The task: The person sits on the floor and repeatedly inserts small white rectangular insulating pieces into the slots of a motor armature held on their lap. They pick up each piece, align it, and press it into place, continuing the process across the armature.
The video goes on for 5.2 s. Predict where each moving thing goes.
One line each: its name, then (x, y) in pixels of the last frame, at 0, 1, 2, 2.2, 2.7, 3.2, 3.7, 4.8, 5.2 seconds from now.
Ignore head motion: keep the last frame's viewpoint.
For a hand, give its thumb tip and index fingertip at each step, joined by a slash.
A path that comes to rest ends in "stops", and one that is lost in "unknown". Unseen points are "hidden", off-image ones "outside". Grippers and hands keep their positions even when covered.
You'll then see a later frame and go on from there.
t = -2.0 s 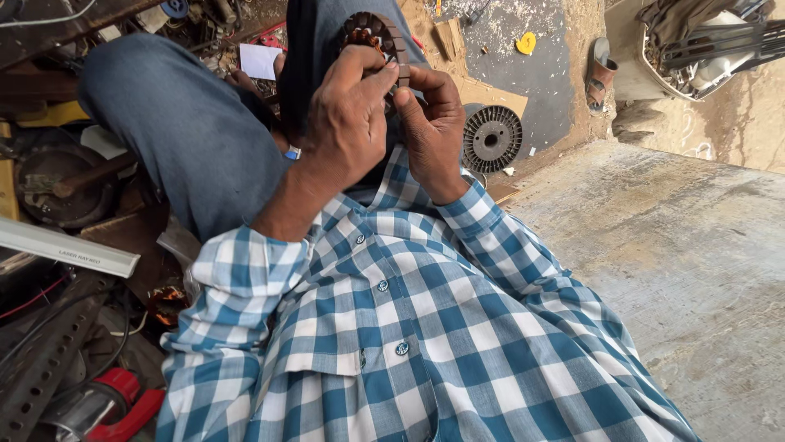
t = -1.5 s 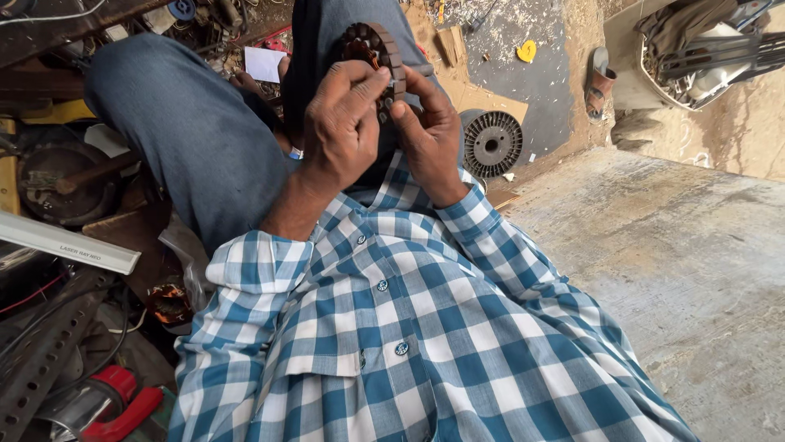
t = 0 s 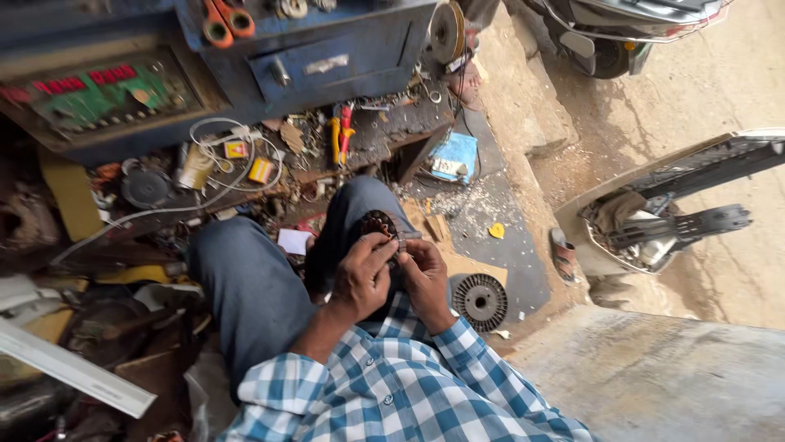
round slotted motor armature with shaft: (379, 231) (381, 243) (380, 253) stops
small white insulating piece: hidden (419, 281) (398, 290) (393, 292) (394, 328) (389, 295) (396, 293) (395, 304) (395, 305)
left hand: (382, 261)/(394, 238) (403, 281)/(402, 258) (394, 293)/(392, 285) (389, 295)/(383, 292) (394, 324)/(393, 312) (385, 297)/(383, 294) (394, 305)/(395, 297) (392, 310)/(389, 307) (380, 308)/(385, 302)
right hand: (397, 243)/(400, 230) (436, 254)/(414, 248) (399, 291)/(404, 288) (395, 295)/(400, 296) (397, 316)/(390, 315) (396, 298)/(393, 296) (405, 290)/(409, 287) (398, 315)/(402, 315) (407, 304)/(409, 302)

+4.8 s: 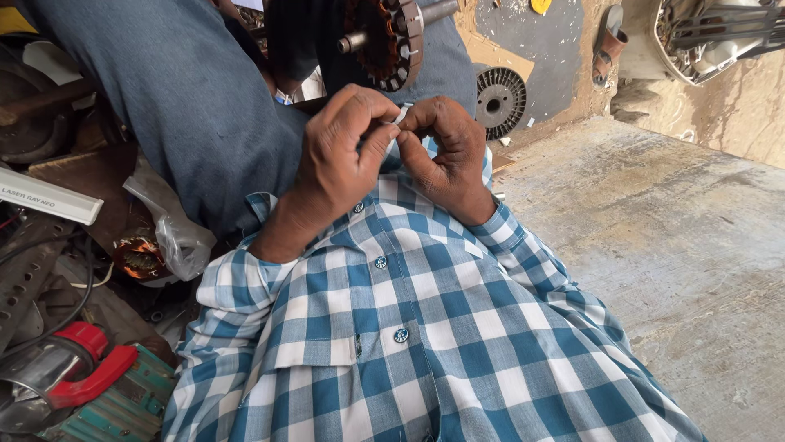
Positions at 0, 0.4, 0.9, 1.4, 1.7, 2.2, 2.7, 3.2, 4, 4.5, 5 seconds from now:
round slotted motor armature with shaft: (384, 37) (384, 37) (384, 37) (384, 37) (384, 37) (384, 37) (384, 37) (384, 37) (397, 11) (398, 26) (401, 22)
small white insulating piece: (400, 115) (399, 117) (398, 119) (406, 130) (397, 116) (401, 113) (400, 117) (395, 98) (391, 57) (389, 29) (385, 33)
left hand: (395, 125)/(392, 121) (380, 128)/(388, 122) (398, 117)/(388, 106) (401, 128)/(394, 134) (391, 117)/(380, 109) (390, 116)/(383, 110) (400, 125)/(396, 108) (392, 97)/(390, 83) (390, 18)/(382, 17) (382, 28)/(378, 14) (388, 36)/(384, 31)
right hand: (403, 131)/(408, 132) (417, 113)/(419, 111) (408, 127)/(412, 122) (413, 126)/(416, 126) (392, 136)/(400, 133) (409, 121)/(411, 114) (411, 122)/(411, 115) (412, 101)/(409, 88) (402, 68)/(409, 27) stops

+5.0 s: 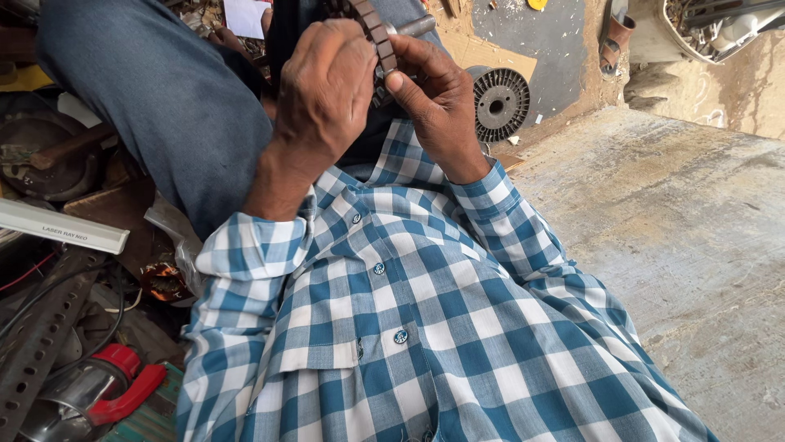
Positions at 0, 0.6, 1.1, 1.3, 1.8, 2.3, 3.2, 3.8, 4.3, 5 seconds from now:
round slotted motor armature with shaft: (372, 37) (365, 43) (366, 38) (363, 37) (367, 37) (373, 46) (383, 53) (380, 41) (385, 49) (366, 39)
small white insulating piece: (368, 47) (363, 52) (369, 45) (372, 50) (379, 46) (386, 42) (395, 46) (397, 45) (392, 47) hidden
left hand: (371, 50)/(366, 46) (357, 62)/(350, 48) (359, 64)/(360, 40) (362, 78)/(365, 44) (370, 92)/(375, 43) (364, 88)/(382, 47) (378, 97)/(373, 50) (380, 93)/(380, 44) (382, 88)/(389, 56) (381, 84)/(383, 35)
right hand: (391, 82)/(390, 42) (387, 85)/(385, 45) (384, 87)/(390, 30) (382, 92)/(385, 32) (384, 86)/(387, 27) (393, 89)/(398, 54) (414, 86)/(416, 38) (419, 83)/(423, 42) (409, 90)/(411, 51) (408, 89)/(419, 28)

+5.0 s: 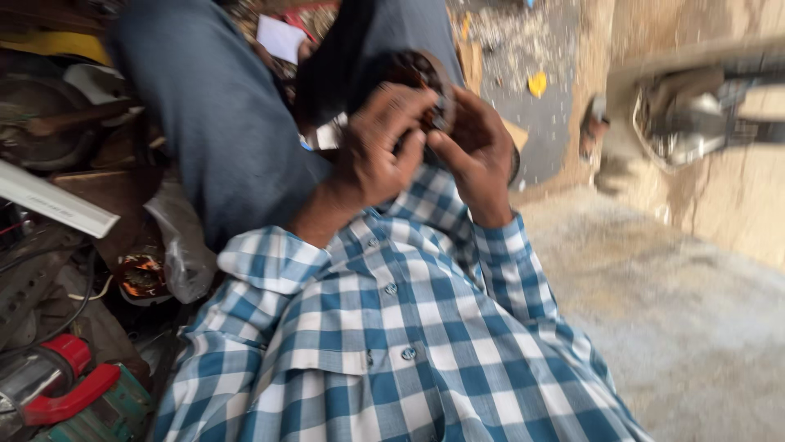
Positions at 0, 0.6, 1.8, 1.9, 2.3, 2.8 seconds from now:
round slotted motor armature with shaft: (415, 92) (404, 95) (377, 107) stops
left hand: (416, 131)/(431, 92) (361, 129)/(366, 100) unknown
right hand: (435, 139)/(454, 92) (430, 136)/(461, 84) (213, 142)/(210, 118) stops

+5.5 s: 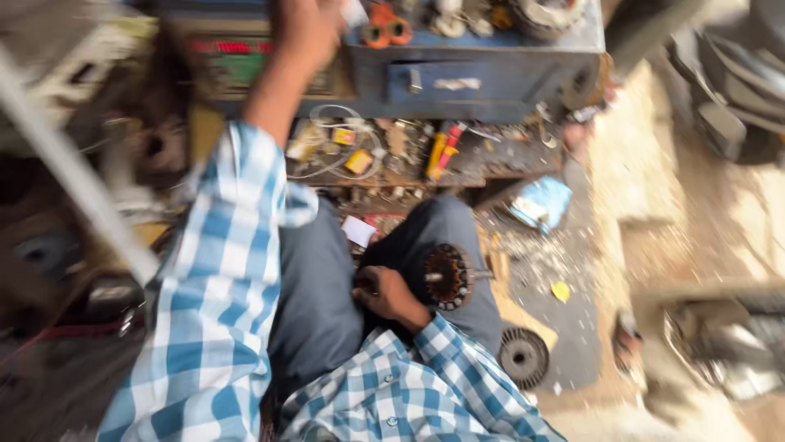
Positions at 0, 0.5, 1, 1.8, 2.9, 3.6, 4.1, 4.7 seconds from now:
small white insulating piece: hidden hidden hidden (377, 318) (390, 316) (391, 319) (385, 329) (382, 335)
right hand: (341, 289)/(345, 269) (339, 290)/(344, 275) (349, 288)/(354, 267) (377, 329)/(376, 334) (396, 322)/(396, 319) (393, 329)/(395, 319) (394, 333)/(391, 328) (419, 325)/(418, 323)

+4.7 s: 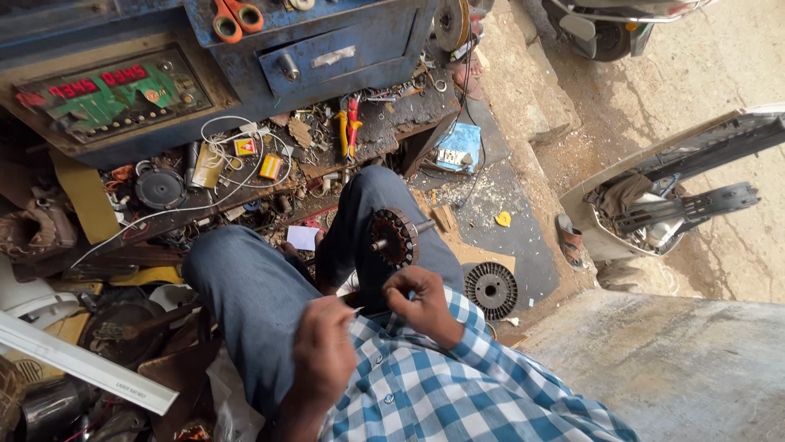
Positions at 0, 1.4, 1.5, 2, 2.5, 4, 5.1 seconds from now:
small white insulating piece: (357, 311) (391, 301) (393, 301) (400, 312) (406, 311) (392, 245) (391, 232)
left hand: (350, 310)/(349, 307) (382, 301)/(381, 297) (388, 304)/(388, 295) (399, 319)/(396, 315) (404, 314)/(400, 304) (387, 246)/(384, 243) (390, 257)/(393, 231)
right hand: (389, 290)/(387, 289) (392, 299)/(392, 297) (397, 291)/(398, 292) (409, 321)/(408, 312) (409, 316)/(411, 310) (408, 263)/(407, 243) (404, 250)/(406, 231)

